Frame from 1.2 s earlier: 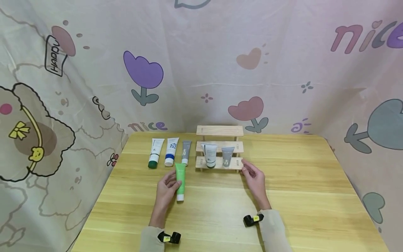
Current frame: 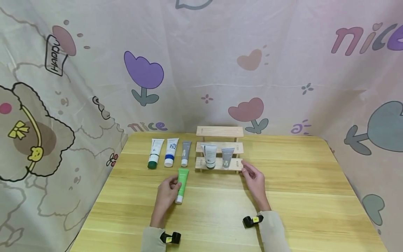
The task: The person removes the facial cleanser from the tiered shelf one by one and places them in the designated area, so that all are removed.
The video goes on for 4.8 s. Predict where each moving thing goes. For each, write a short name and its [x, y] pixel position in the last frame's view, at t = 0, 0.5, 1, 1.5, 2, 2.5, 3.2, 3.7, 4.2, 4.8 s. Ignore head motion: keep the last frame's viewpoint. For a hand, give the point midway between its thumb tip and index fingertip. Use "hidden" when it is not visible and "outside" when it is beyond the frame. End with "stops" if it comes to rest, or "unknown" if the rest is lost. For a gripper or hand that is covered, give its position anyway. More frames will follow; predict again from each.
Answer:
white tube with dark green cap: [210, 157] [210, 157] [210, 157] [210, 157] [211, 157] [210, 158] [203, 160] [195, 163] [187, 168] [170, 177]
left hand: [174, 181] [177, 174] [192, 163] [202, 156] [205, 157] [205, 158] [198, 161] [189, 165] [179, 167] [161, 175]

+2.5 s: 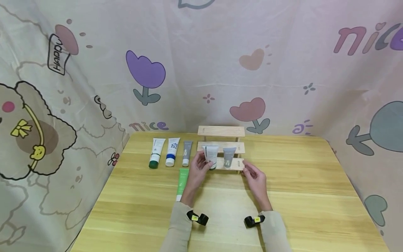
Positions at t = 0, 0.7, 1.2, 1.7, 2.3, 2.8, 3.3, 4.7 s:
white tube with dark green cap: [211, 157] [205, 159] [196, 163] [188, 167] [171, 176] [164, 183] [164, 188] [163, 188]
left hand: [206, 158] [199, 161] [190, 164] [180, 166] [162, 175] [156, 181] [156, 186] [157, 181]

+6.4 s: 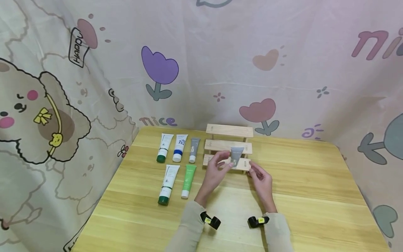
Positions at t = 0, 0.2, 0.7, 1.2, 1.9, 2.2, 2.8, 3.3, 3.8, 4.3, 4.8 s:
gray tube with white cap: [236, 157] [236, 158] [235, 158] [234, 159] [223, 162] [219, 164] [211, 168] [205, 168] [190, 166] [167, 168] [155, 176]
left hand: [228, 159] [231, 158] [232, 158] [230, 159] [218, 162] [214, 163] [206, 169] [199, 169] [183, 166] [160, 167] [146, 174]

